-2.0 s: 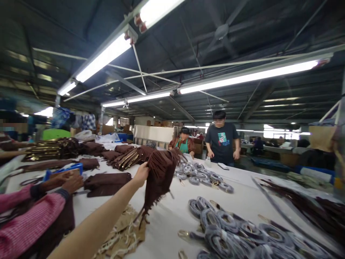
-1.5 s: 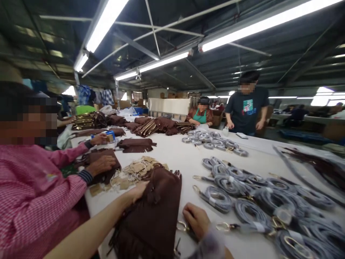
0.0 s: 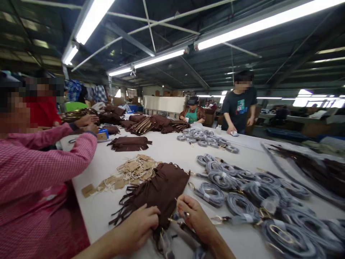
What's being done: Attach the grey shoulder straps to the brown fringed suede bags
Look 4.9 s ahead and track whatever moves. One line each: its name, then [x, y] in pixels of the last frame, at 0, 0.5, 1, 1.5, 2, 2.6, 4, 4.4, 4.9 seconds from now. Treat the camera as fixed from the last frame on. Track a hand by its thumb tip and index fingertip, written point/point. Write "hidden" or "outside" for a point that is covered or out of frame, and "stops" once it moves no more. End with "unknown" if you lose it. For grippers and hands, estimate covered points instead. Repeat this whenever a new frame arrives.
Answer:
brown fringed suede bag: [161, 194] [164, 195] [164, 195] [160, 199] [169, 204] [171, 203] [170, 206] [173, 201] [173, 197]
left hand: [149, 231]/[157, 232] [133, 230]/[150, 214] [149, 211]/[151, 211] [148, 191]/[144, 197] [153, 200]/[157, 191] [151, 220]/[159, 217] [157, 225]/[160, 221] [155, 206]/[156, 212] [167, 208]/[163, 210]
right hand: [177, 199]/[181, 209] [201, 188]/[200, 196] [201, 191]/[203, 201] [171, 213]/[173, 221] [160, 217]/[163, 225] [162, 210]/[163, 221] [161, 222]/[162, 233] [165, 215]/[168, 219] [168, 211]/[170, 213]

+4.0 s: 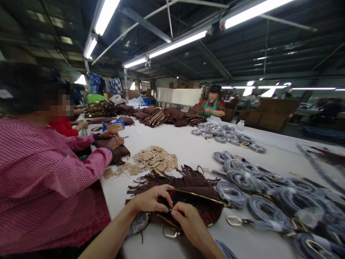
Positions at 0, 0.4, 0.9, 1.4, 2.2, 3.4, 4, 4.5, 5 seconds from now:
brown fringed suede bag: [183, 198] [187, 193] [187, 190] [183, 190] [184, 191] [183, 191] [182, 191] [182, 200] [183, 197]
coiled grey shoulder strap: [224, 251] [224, 251] [224, 251] [224, 251] [224, 251] [224, 251] [224, 251] [224, 251] [209, 236]
left hand: [170, 213]/[173, 210] [169, 196]/[170, 201] [181, 199]/[176, 200] [179, 205]/[181, 206] [181, 203]/[179, 203] [178, 202]/[179, 208] [179, 202]/[181, 209] [163, 217]/[167, 211] [162, 199]/[165, 204]
right hand: [174, 211]/[174, 221] [179, 206]/[181, 210] [183, 202]/[184, 205] [183, 200]/[182, 203] [184, 200]/[184, 203] [182, 201]/[183, 207] [185, 202]/[183, 209] [218, 212]/[218, 218] unknown

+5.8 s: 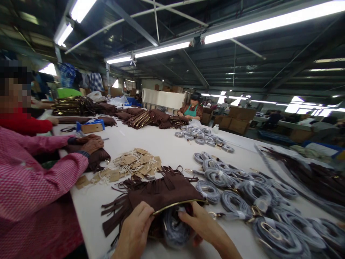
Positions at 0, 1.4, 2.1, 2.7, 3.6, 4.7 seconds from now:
brown fringed suede bag: [162, 198] [165, 198] [159, 197] [156, 200] [151, 199] [148, 200]
left hand: [153, 214]/[156, 221] [149, 235]/[169, 212] [153, 222]/[161, 224] [211, 200]/[209, 201] [185, 201]/[179, 199] [186, 190]/[185, 191]
right hand: [181, 213]/[179, 201] [216, 209]/[202, 196] [214, 215]/[210, 211] [216, 207]/[215, 205] [202, 207]/[194, 202] [188, 206]/[189, 210]

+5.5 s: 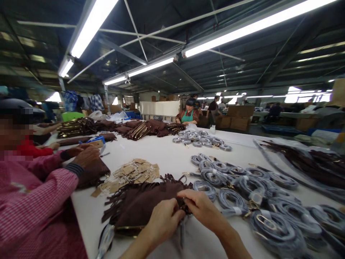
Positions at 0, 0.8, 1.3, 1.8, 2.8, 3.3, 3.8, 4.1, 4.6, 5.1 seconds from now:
brown fringed suede bag: [147, 207] [163, 204] [168, 184] [133, 154] stops
coiled grey shoulder strap: [204, 191] [204, 191] [204, 191] [204, 191] [204, 191] [204, 191] [204, 191] [204, 191] [194, 176] [183, 173]
left hand: [182, 210]/[180, 216] [132, 238]/[134, 239] [148, 177]/[152, 177] [148, 158]/[151, 158] unknown
right hand: [186, 200]/[176, 199] [204, 193]/[205, 199] [204, 187]/[202, 176] [210, 187]/[204, 188] unknown

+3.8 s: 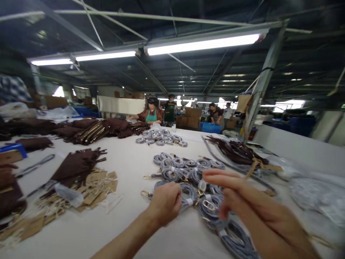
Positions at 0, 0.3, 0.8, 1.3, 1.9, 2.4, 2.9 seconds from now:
coiled grey shoulder strap: [162, 189] [162, 189] [153, 179] [141, 180] [143, 185] [143, 185] [144, 188]
left hand: [176, 196]/[179, 198] [163, 175]/[164, 181] [154, 189]/[149, 186] [134, 177]/[137, 179] [139, 182]/[143, 185] [138, 180]/[141, 184] [143, 185]/[145, 187]
right hand: [222, 195]/[210, 180] [175, 177]/[169, 185] [180, 173]/[178, 180] [149, 190]/[149, 203] [146, 193]/[143, 200] [146, 194]/[145, 202] [146, 187]/[142, 191]

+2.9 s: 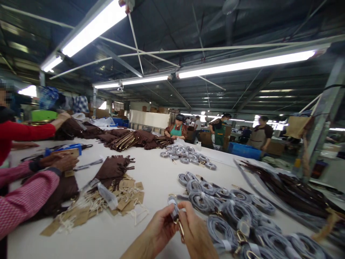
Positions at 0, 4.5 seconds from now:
coiled grey shoulder strap: [175, 209] [196, 251]
left hand: [174, 205]/[177, 208] [163, 205]/[168, 191]
right hand: [180, 209]/[175, 212] [191, 221]/[195, 233]

